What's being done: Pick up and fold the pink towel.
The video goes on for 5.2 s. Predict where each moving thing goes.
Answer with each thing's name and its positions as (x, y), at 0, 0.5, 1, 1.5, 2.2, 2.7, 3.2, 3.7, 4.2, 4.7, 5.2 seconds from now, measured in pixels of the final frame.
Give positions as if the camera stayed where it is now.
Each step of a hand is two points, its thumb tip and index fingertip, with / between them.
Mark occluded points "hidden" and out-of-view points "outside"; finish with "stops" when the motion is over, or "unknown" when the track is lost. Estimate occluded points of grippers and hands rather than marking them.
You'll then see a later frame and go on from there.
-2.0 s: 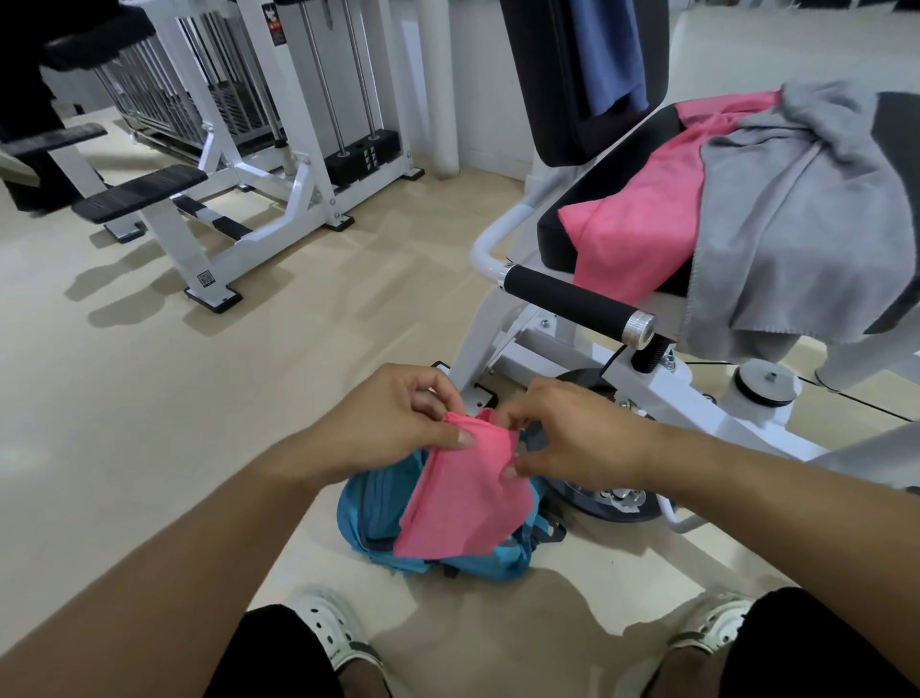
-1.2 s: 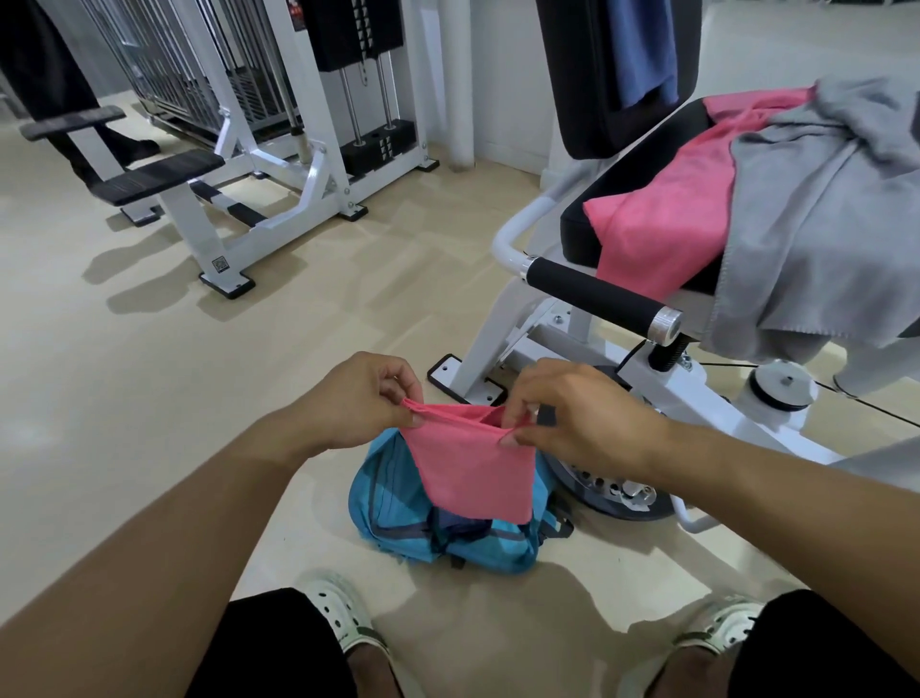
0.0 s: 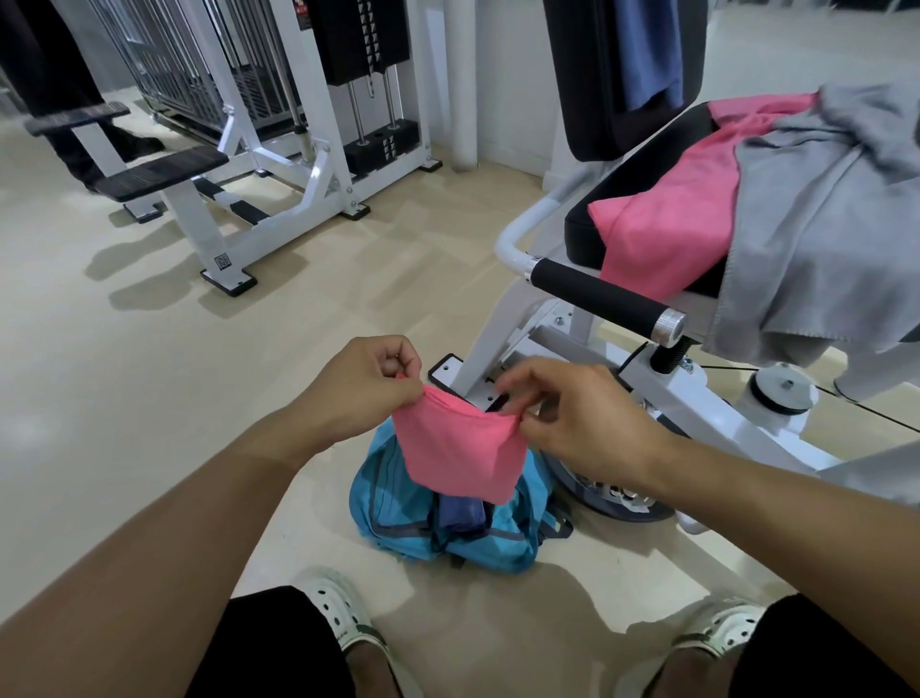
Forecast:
pink towel: (461, 446) (445, 475) (477, 484) (471, 492) (514, 512) (517, 518) (518, 462) (513, 488) (511, 528) (507, 543) (499, 520)
left hand: (408, 390)/(414, 390) (428, 403)/(437, 401) (436, 434)/(447, 426) (459, 440)/(475, 420) (497, 512)/(496, 476) (459, 560)/(454, 540) (428, 429)/(420, 432) (450, 451)/(448, 451) (488, 465)/(485, 465) (494, 454)/(516, 485) (480, 517)/(483, 477)
right hand: (530, 419)/(497, 395) (511, 450)/(504, 452) (552, 447)/(543, 454) (485, 459)/(487, 439) (514, 431)/(521, 444) (585, 414)/(582, 430) (631, 423)/(607, 430) (549, 410)/(552, 422) (499, 451)/(505, 457) (476, 516)/(502, 485) (513, 500)/(493, 458)

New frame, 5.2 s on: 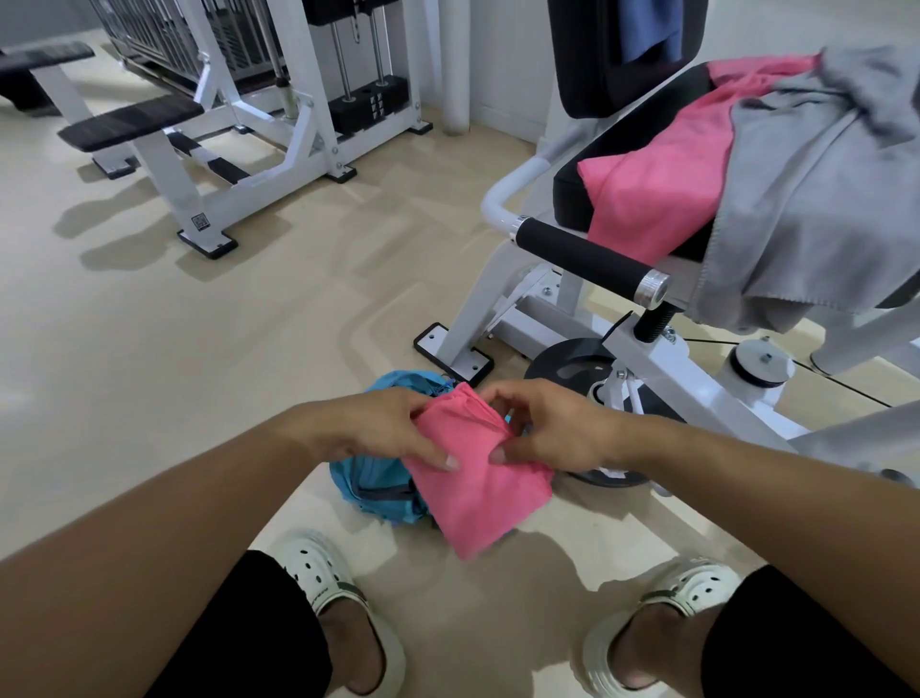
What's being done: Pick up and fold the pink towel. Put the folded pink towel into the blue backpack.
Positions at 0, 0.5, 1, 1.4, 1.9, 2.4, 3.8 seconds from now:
pink towel: (477, 479) (469, 489) (491, 459) (475, 446) (491, 468) (507, 504) (448, 431)
blue backpack: (388, 478) (388, 478) (388, 478) (388, 478) (388, 478) (388, 478) (434, 383)
left hand: (459, 475)/(464, 438) (477, 450)/(480, 449) (450, 437)/(461, 440) (457, 416)/(476, 430) (475, 443)/(462, 424) (420, 436)/(410, 407) (434, 404)/(424, 419)
right hand: (492, 460)/(473, 419) (483, 465)/(478, 439) (504, 435)/(501, 425) (476, 474)/(478, 436) (478, 449)/(466, 426) (496, 486)/(495, 480) (438, 437)/(444, 437)

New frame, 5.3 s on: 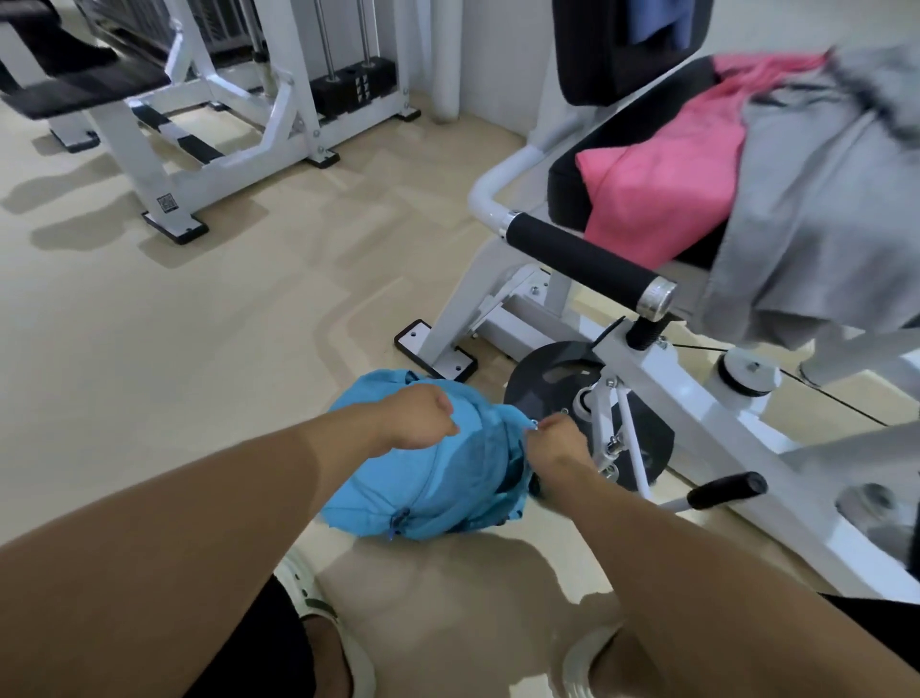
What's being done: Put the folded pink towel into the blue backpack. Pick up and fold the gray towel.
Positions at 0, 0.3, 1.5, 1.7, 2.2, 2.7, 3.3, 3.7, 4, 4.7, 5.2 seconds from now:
blue backpack: (428, 463) (462, 473) stops
gray towel: (822, 199) (822, 199) (758, 176) (700, 198) (586, 270) (572, 241) (576, 221) (509, 198) (543, 231) (568, 221) (555, 236)
pink towel: (670, 168) (670, 168) (670, 168) (670, 168) (670, 168) (670, 168) (670, 168) (618, 216) (664, 217) (763, 188) (775, 162)
left hand: (458, 424)/(454, 414) (465, 347)/(475, 347) (717, 214)/(720, 237) (645, 123)/(666, 167) (537, 260)/(518, 262) (605, 249)/(540, 184) (588, 150)/(553, 219) (441, 118)/(465, 164) (537, 190)/(528, 240) (598, 228)/(560, 268) (581, 241)/(537, 293)
right hand: (526, 430)/(535, 432) (515, 377)/(495, 373) (919, 102)/(885, 105) (679, 203)/(650, 199) (741, 240)/(725, 132) (648, 224)/(654, 143) (730, 182)/(712, 151) (646, 200)/(679, 175) (744, 128)/(766, 112) (675, 152)/(710, 170) (707, 89)/(656, 40)

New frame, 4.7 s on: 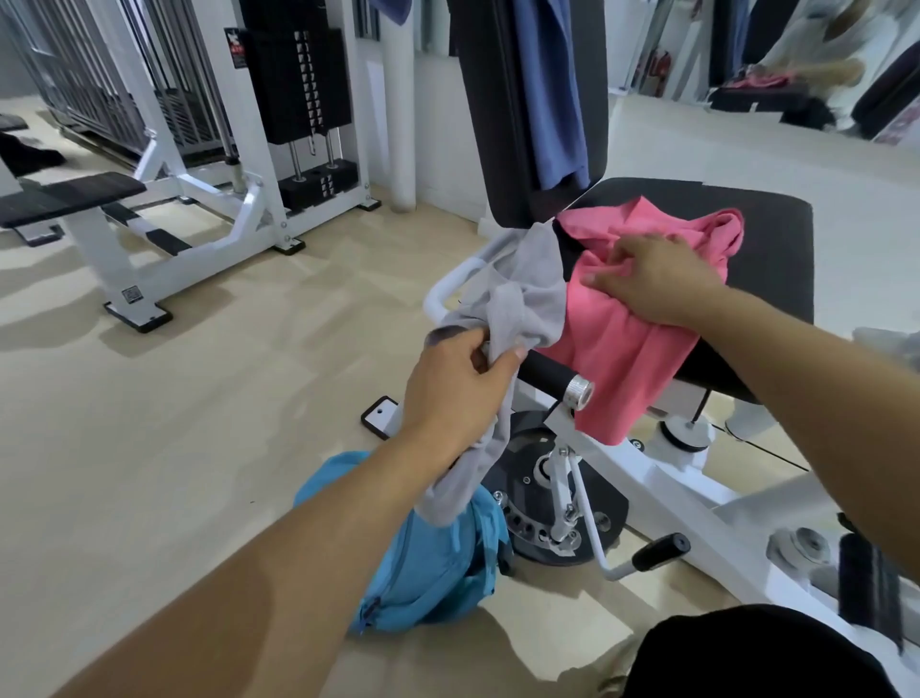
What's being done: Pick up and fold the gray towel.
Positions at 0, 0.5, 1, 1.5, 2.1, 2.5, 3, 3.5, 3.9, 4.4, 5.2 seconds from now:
gray towel: (506, 324) (493, 339) (361, 475) (372, 599) (419, 561) (405, 563) (401, 565) (400, 541) (423, 570) (419, 552) (432, 622)
left hand: (524, 340)/(498, 371) (511, 352)/(479, 395) (379, 404)/(374, 400) (329, 486)/(354, 477) (225, 512)/(251, 500) (384, 496)/(399, 494) (404, 510)/(398, 478) (392, 477)/(383, 465) (392, 522)/(431, 481) (403, 481)/(422, 455) (391, 490)/(413, 516)
right hand: (581, 273)/(610, 283) (596, 232)/(555, 198) (418, 341)/(416, 331) (391, 487)/(411, 497) (514, 485)/(528, 495) (431, 473)/(432, 491) (403, 529)/(383, 481) (418, 489)/(409, 497) (437, 497)/(422, 468) (419, 504)/(427, 482) (412, 544)/(429, 540)

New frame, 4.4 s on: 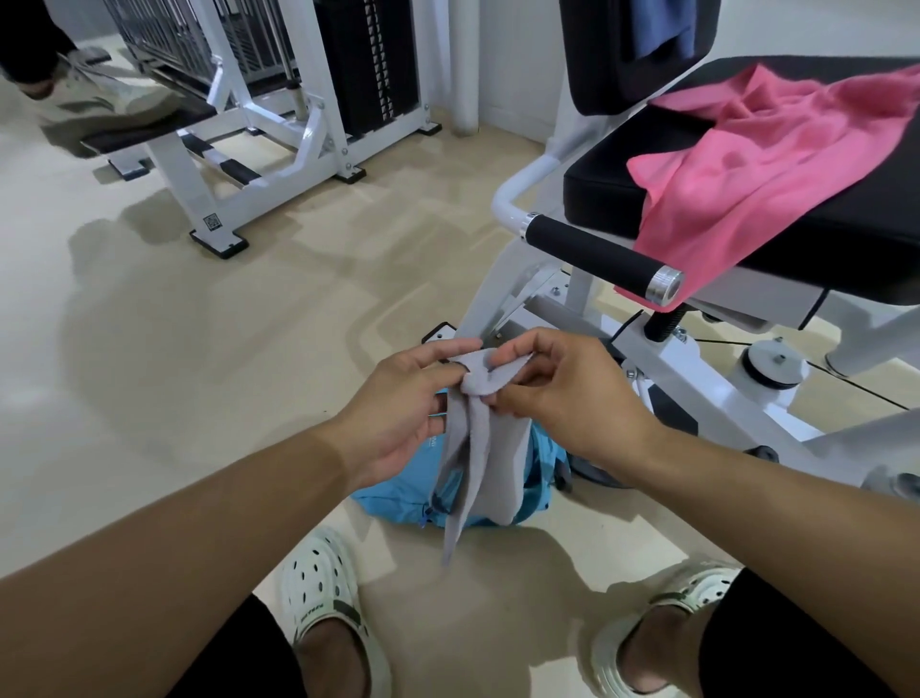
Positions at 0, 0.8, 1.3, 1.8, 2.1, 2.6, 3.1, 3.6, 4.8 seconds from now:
gray towel: (483, 439) (495, 503) (513, 480) (505, 465) (510, 466) (462, 468) (419, 438) (397, 443) (460, 460)
left hand: (468, 372)/(488, 350) (455, 384)/(477, 410) (486, 373)/(489, 401) (474, 387)/(486, 398) (475, 387)/(489, 402) (458, 383)/(445, 385) (346, 322)/(337, 330) (430, 380)/(421, 380) (350, 390)/(340, 389)
right hand: (485, 392)/(494, 372) (477, 430)/(494, 428) (481, 402)/(496, 409) (485, 391)/(492, 397) (483, 393)/(496, 394) (479, 441)/(484, 435) (500, 467)/(498, 469) (450, 458)/(461, 400) (532, 456)/(541, 447)

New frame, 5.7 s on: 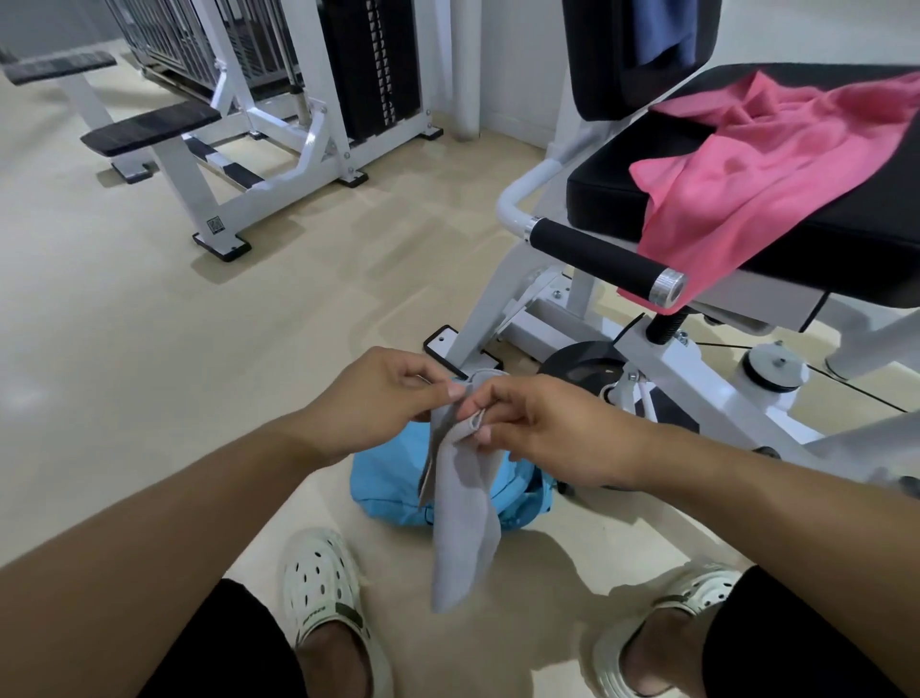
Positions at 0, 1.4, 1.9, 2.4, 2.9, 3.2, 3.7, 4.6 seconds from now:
gray towel: (463, 489) (460, 463) (464, 456) (454, 470) (430, 480) (468, 496) (432, 468) (519, 497)
left hand: (460, 389)/(459, 401) (452, 426)/(459, 422) (410, 410)/(406, 410) (421, 377)/(417, 401) (435, 444)/(462, 411) (445, 440)/(482, 404) (377, 353)/(385, 357) (508, 477)/(497, 450)
right hand: (474, 431)/(463, 427) (497, 442)/(495, 419) (495, 427)/(511, 416) (487, 490)/(481, 482) (489, 501)/(483, 440) (461, 492)/(476, 469) (482, 506)/(499, 505) (483, 447)/(491, 429)

